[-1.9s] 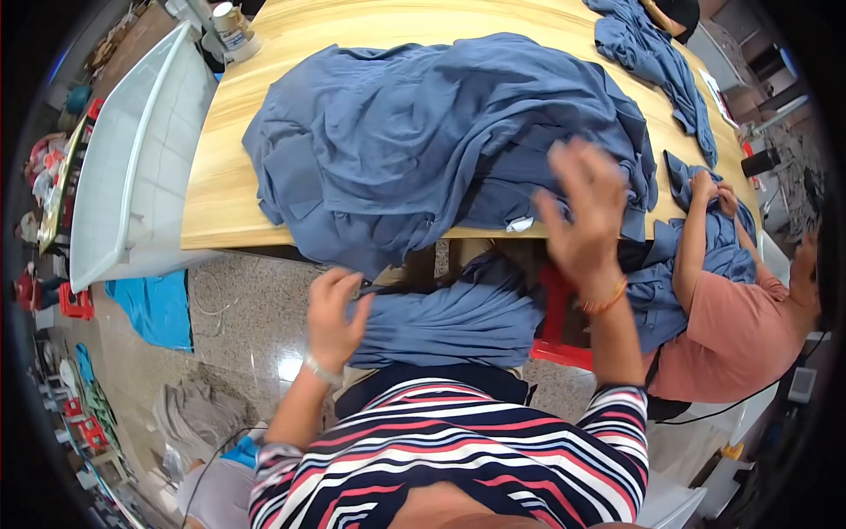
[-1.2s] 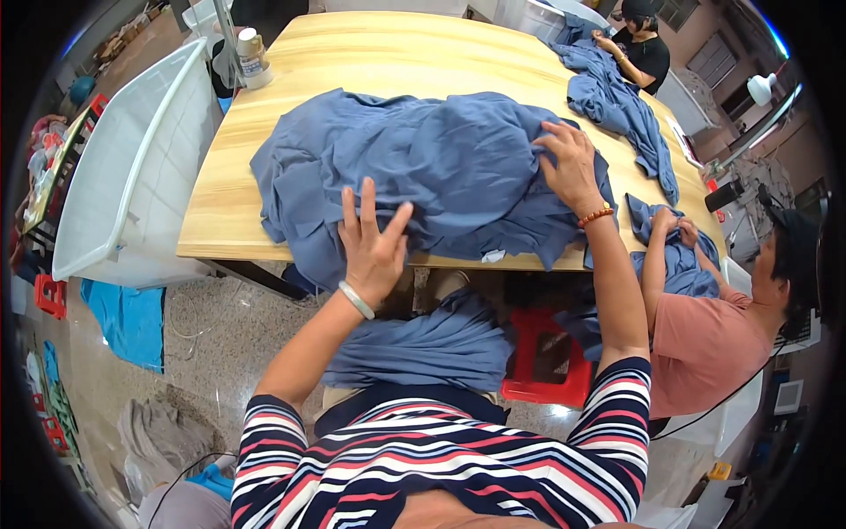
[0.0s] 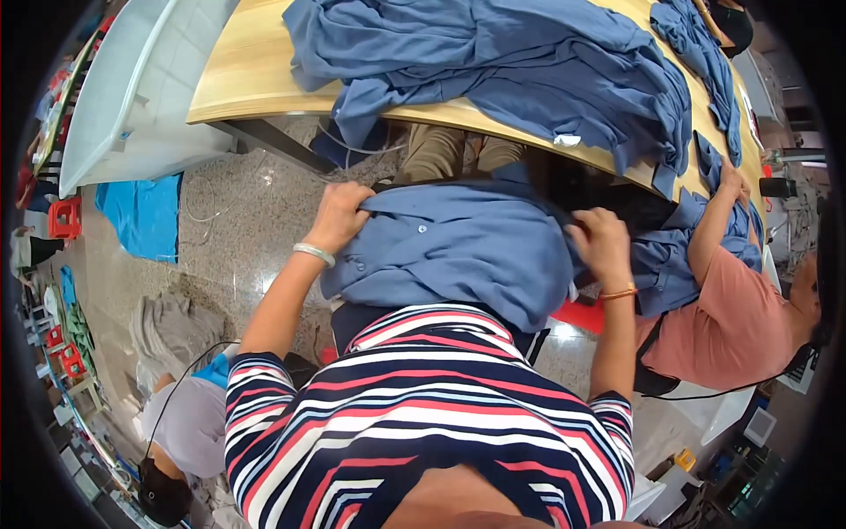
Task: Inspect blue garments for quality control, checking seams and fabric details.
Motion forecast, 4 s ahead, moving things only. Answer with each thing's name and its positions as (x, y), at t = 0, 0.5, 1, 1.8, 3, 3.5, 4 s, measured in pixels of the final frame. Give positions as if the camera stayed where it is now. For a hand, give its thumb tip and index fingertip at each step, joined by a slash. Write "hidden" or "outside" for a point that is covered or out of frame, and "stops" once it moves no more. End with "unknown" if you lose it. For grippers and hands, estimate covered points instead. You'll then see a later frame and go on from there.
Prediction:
blue buttoned shirt: (449, 251) (460, 234) (493, 235) (451, 228) (497, 230) stops
left hand: (363, 209)/(372, 196) (335, 181)/(344, 163) (393, 194)/(403, 185) (419, 200)/(423, 191) (406, 188)/(404, 187) (407, 187)/(408, 181) (404, 189)/(406, 180)
right hand: (577, 223)/(581, 215) (417, 204)/(422, 205) (409, 198)/(412, 193) (440, 161)/(442, 163) (426, 182)/(422, 178) (424, 190)/(427, 176) (422, 190)/(422, 176)

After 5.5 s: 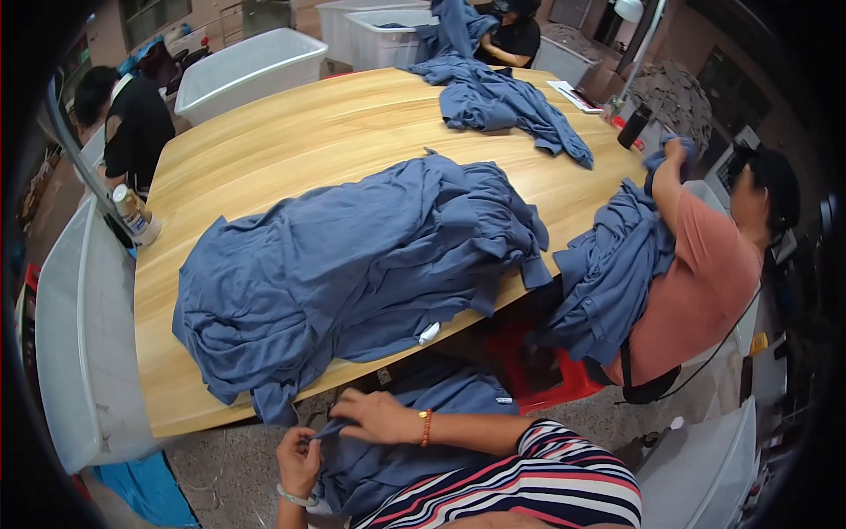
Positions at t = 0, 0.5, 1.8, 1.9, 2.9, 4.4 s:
blue buttoned shirt: (416, 423) (423, 429) (375, 459) (373, 460) (414, 432) (419, 418)
left hand: (317, 443)/(315, 438) (317, 452)/(315, 445) (343, 458)/(335, 452) (339, 459)/(331, 451) (324, 447)/(324, 443) (328, 440)/(321, 437)
right hand: (343, 431)/(340, 415) (327, 455)/(329, 448) (332, 407)/(332, 407) (333, 406)/(333, 405) (332, 439)/(332, 432) (337, 439)/(335, 434)

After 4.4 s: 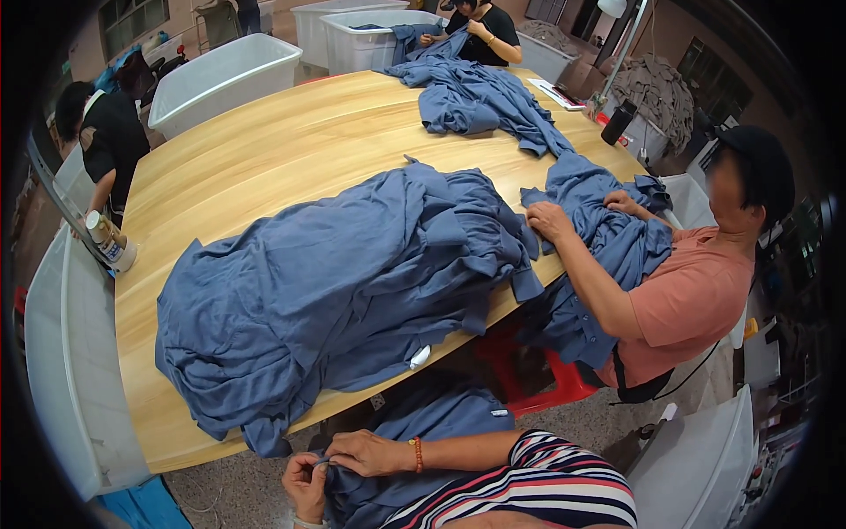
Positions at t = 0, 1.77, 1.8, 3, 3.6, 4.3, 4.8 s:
blue buttoned shirt: (416, 436) (402, 465) (398, 471) (366, 487) (370, 488) (377, 483) (380, 477)
left hand: (327, 463)/(319, 461) (314, 497)/(307, 481) (312, 492)/(308, 478) (326, 496)/(325, 490) (321, 489)/(322, 485) (327, 493)/(322, 490) (329, 498)/(321, 487)
right hand: (335, 462)/(333, 456) (321, 500)/(321, 494) (321, 494)/(320, 487) (316, 460)/(319, 456) (325, 474)/(324, 473) (332, 486)/(323, 481) (336, 493)/(324, 489)

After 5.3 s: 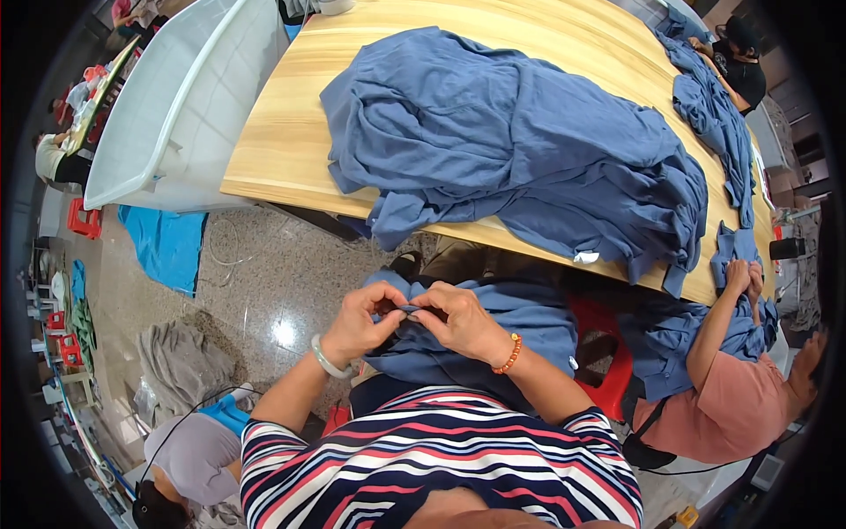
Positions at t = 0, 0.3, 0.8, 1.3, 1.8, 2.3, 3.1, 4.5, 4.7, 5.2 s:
blue buttoned shirt: (509, 132) (509, 132) (509, 132) (509, 132) (509, 132) (509, 125) (547, 165) (547, 186) (534, 188) (530, 187)
left hand: (400, 313)/(401, 305) (401, 317)/(401, 308) (399, 315)/(398, 307) (397, 319)/(397, 310) (364, 299)/(370, 284) (329, 128)/(342, 116) (438, 17)/outside (490, 88)/(491, 82) stops
right hand: (417, 316)/(416, 304) (415, 322)/(417, 312) (422, 313)/(422, 308) (415, 310)/(415, 304) (518, 248)/(514, 226) (674, 124)/(671, 104) (747, 129)/(750, 119) (507, 95)/(508, 90) (509, 101)/(504, 96) (501, 95)/(502, 97)

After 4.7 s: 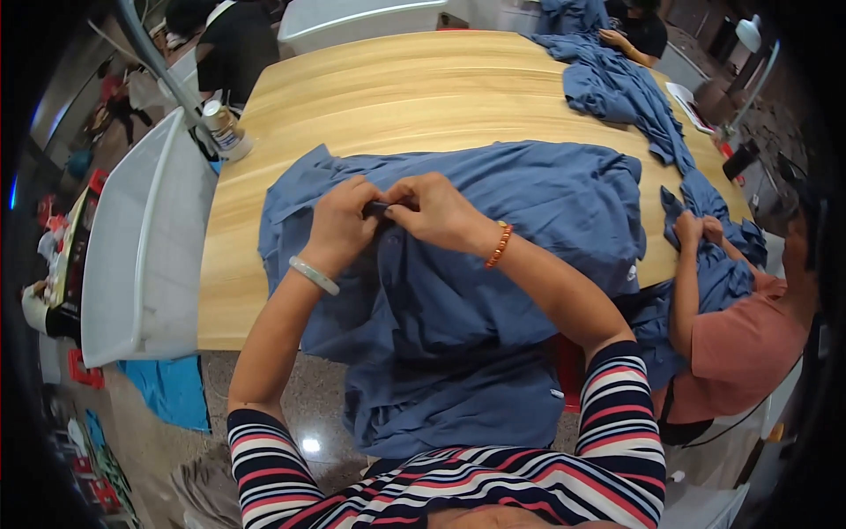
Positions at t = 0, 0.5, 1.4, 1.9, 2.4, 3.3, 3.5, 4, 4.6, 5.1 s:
left hand: (377, 209)/(374, 204) (372, 210)/(369, 203) (392, 233)/(396, 230) (392, 232)/(389, 243) (376, 236)/(372, 211) (386, 234)/(383, 228) (390, 232)/(386, 228) (391, 238)/(389, 231) (357, 222)/(358, 214) (360, 229)/(355, 224)
right hand: (389, 211)/(385, 205) (379, 210)/(382, 208) (390, 211)/(389, 205) (401, 225)/(397, 217) (403, 237)/(397, 224) (406, 231)/(402, 222) (409, 229)/(407, 222) (408, 230)/(409, 223) (372, 223)/(364, 203) (361, 224)/(365, 221)

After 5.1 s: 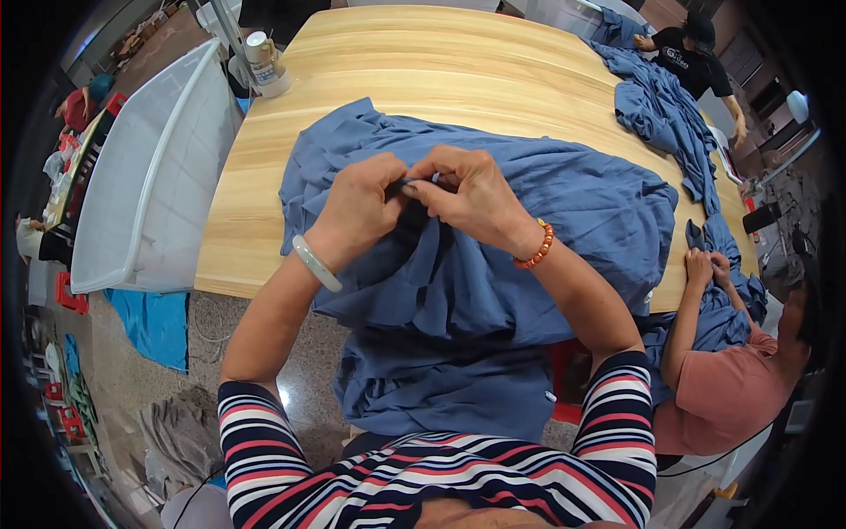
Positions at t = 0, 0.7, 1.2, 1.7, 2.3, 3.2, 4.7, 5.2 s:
left hand: (405, 190)/(402, 184) (442, 241)/(422, 196) (416, 248)/(424, 234) (426, 236)/(431, 224) (412, 208)/(420, 201) (404, 217)/(409, 204) (375, 207)/(374, 202) (370, 202)/(372, 190)
right hand: (411, 185)/(414, 183) (417, 152)/(428, 160) (430, 160)/(430, 161) (429, 191)/(428, 186) (431, 199)/(427, 195) (430, 219)/(426, 204) (413, 190)/(408, 173) (392, 207)/(387, 196)

